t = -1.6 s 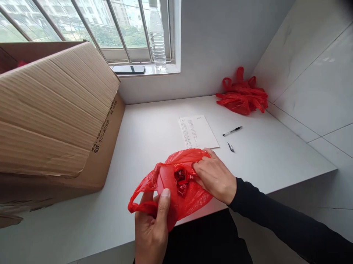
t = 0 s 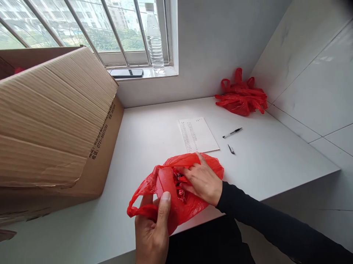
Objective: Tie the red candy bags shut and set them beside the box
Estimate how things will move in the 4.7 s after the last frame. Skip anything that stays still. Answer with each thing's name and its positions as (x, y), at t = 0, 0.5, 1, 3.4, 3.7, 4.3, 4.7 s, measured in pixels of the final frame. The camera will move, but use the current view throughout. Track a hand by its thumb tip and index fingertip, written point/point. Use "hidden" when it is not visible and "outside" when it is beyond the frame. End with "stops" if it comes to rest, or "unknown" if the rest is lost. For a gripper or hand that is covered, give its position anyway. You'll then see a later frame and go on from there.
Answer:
red plastic candy bag: (176, 190) (176, 189) (175, 192) (187, 211) (198, 232) hidden (206, 234)
right hand: (181, 182)/(182, 174) (201, 175)/(195, 180) (190, 186)/(182, 190) (184, 206)/(176, 209) (190, 204)/(183, 194) unknown

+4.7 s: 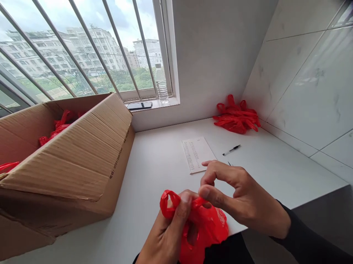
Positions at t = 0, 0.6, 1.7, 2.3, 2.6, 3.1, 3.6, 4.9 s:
red plastic candy bag: (199, 224) (194, 222) (187, 209) (190, 205) (191, 204) (192, 207) (196, 209) (143, 138)
left hand: (188, 194)/(199, 200) (174, 204)/(191, 190) (187, 218)/(187, 194) (191, 217)/(194, 194) (193, 216)/(194, 193) (192, 219)/(194, 194) (160, 203)/(161, 189) (167, 171)/(169, 161)
right hand: (199, 196)/(208, 203) (187, 187)/(176, 187) (202, 203)/(195, 193) (199, 208)/(192, 199) (197, 206)/(191, 195) (195, 208)/(190, 193) (220, 192)/(213, 184) unknown

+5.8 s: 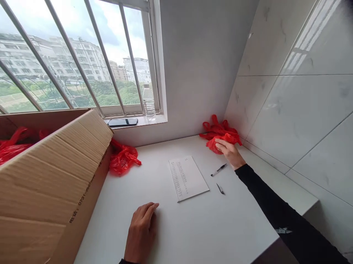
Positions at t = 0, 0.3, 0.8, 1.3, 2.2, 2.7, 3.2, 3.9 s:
red plastic candy bag: (222, 143) (184, 198) (181, 244) (180, 247) (181, 253) (177, 253) (174, 252) outside
left hand: (152, 212)/(159, 206) (149, 218)/(149, 203) (175, 257)/(180, 248) (169, 254)/(164, 230) (159, 251)/(158, 234) (150, 252)/(152, 240) (132, 256)/(138, 246) outside
right hand: (216, 142)/(214, 138) (210, 205)/(199, 195) (191, 248)/(184, 236) (200, 236)/(195, 224) (202, 231)/(203, 238) (208, 231)/(207, 233) (216, 221)/(211, 219) (235, 254)/(225, 240)

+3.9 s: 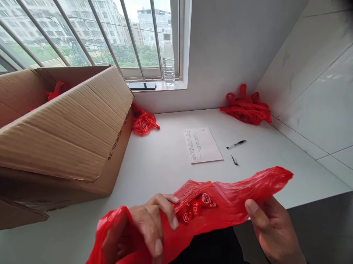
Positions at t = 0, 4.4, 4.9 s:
red plastic candy bag: (196, 213) (214, 198) (189, 205)

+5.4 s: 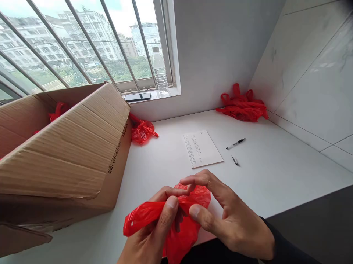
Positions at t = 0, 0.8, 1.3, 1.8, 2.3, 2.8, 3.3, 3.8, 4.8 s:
red plastic candy bag: (178, 220) (191, 228) (191, 216) (186, 210) (187, 213) (186, 212) (186, 215) (180, 213) (168, 139)
left hand: (174, 200)/(183, 196) (184, 208)/(193, 194) (173, 204)/(177, 180) (141, 219)/(160, 193) (183, 211)/(184, 191) (182, 211)/(185, 193) (160, 196)/(163, 180) (192, 224)/(187, 200) (178, 151)/(174, 144)
right hand: (192, 213)/(182, 186) (189, 201)/(177, 200) (198, 185)/(198, 195) (212, 183)/(215, 187) (190, 207)/(180, 193) (191, 206)/(181, 197) (215, 197)/(213, 201) (218, 194)/(209, 201) unknown

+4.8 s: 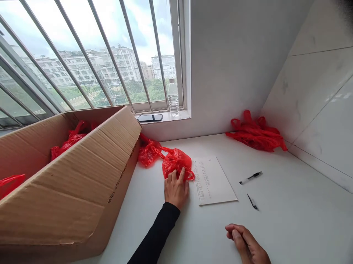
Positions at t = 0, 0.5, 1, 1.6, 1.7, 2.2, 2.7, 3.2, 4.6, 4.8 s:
red plastic candy bag: (177, 164) (169, 148) stops
red plastic candy bag: hidden hidden hidden hidden hidden (263, 138) (258, 135) (258, 135) (205, 234) (204, 238)
white paper pad with writing: (213, 180) (213, 180) (214, 179) (227, 182) stops
left hand: (187, 180)/(183, 171) (180, 161)/(175, 155) (202, 185)/(197, 177) (200, 191)/(198, 185) (189, 190)/(189, 187) (171, 183)/(174, 174) (169, 180)/(173, 173) (170, 180)/(174, 173) unknown

